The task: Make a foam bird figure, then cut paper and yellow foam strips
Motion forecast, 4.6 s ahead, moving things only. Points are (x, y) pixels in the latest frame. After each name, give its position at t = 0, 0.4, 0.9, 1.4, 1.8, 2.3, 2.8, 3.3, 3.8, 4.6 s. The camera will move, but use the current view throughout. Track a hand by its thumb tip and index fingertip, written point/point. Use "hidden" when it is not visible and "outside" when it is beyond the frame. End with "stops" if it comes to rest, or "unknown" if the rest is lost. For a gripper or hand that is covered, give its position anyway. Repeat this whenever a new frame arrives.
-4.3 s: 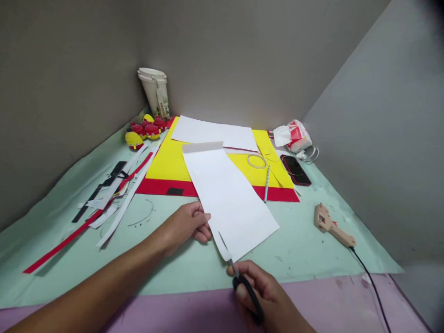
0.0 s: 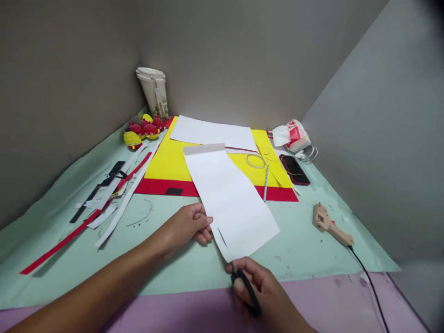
right hand: (231, 279)/(227, 274) (235, 280)/(227, 274) (229, 281)/(228, 275) (233, 280)/(228, 276) (230, 280)/(228, 274) (231, 280)/(227, 275) (228, 281)/(228, 275) (228, 278)/(227, 272) (226, 282)/(227, 264) (231, 273)/(225, 267)

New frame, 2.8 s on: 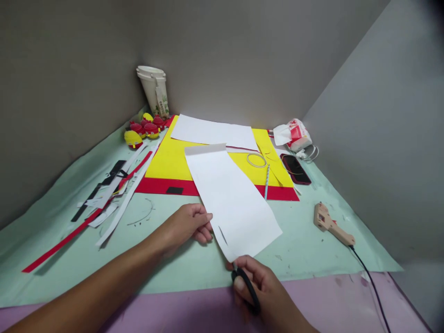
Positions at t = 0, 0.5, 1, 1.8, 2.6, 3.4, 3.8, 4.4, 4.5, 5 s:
black-handled scissors: (239, 276) (239, 275) (238, 274) (240, 271) (240, 270) stops
right hand: (229, 280)/(228, 274) (229, 278)/(228, 271) (227, 281)/(228, 264) (232, 273)/(225, 266) (233, 273)/(225, 265) (232, 271)/(225, 265) (234, 272)/(226, 265) (231, 268)/(225, 263) (232, 268)/(225, 263) (235, 272)/(225, 263)

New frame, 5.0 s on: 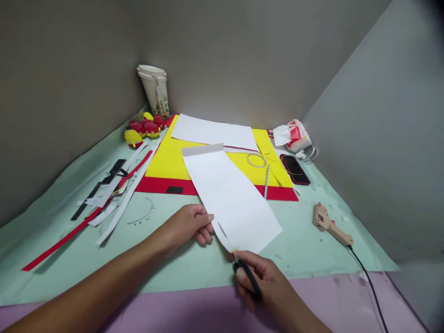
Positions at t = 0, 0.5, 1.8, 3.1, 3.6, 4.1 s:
right hand: (235, 271)/(225, 262) (232, 268)/(226, 261) (233, 270)/(229, 266) (231, 269)/(228, 266) (232, 269)/(236, 275) (233, 269)/(234, 276)

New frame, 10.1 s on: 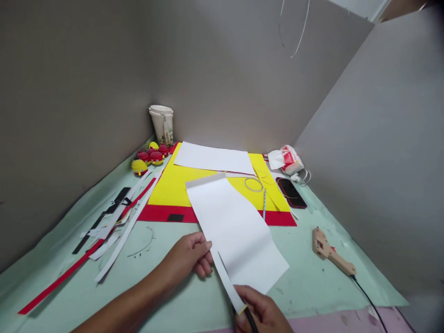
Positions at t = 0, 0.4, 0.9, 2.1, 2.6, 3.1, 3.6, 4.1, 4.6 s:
black-handled scissors: (246, 311) (246, 310) (247, 313) (245, 307) (247, 309) (245, 307) (245, 307) (244, 306) (242, 301)
right hand: (228, 315)/(218, 300) (228, 320)/(218, 301) (228, 321)/(219, 298) (228, 315)/(219, 296) (230, 318)/(219, 295) (227, 312)/(218, 294) (226, 307)/(215, 291) stops

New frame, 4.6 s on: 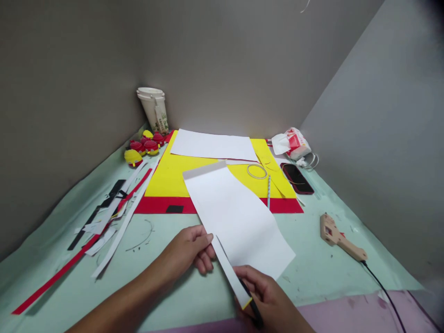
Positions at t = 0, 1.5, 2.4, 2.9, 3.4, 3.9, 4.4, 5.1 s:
right hand: (230, 301)/(219, 279) (228, 298)/(220, 283) (230, 296)/(218, 280) (229, 294)/(219, 279) (233, 302)/(220, 281) (231, 289)/(220, 280) (232, 292)/(221, 280) (231, 298)/(220, 281)

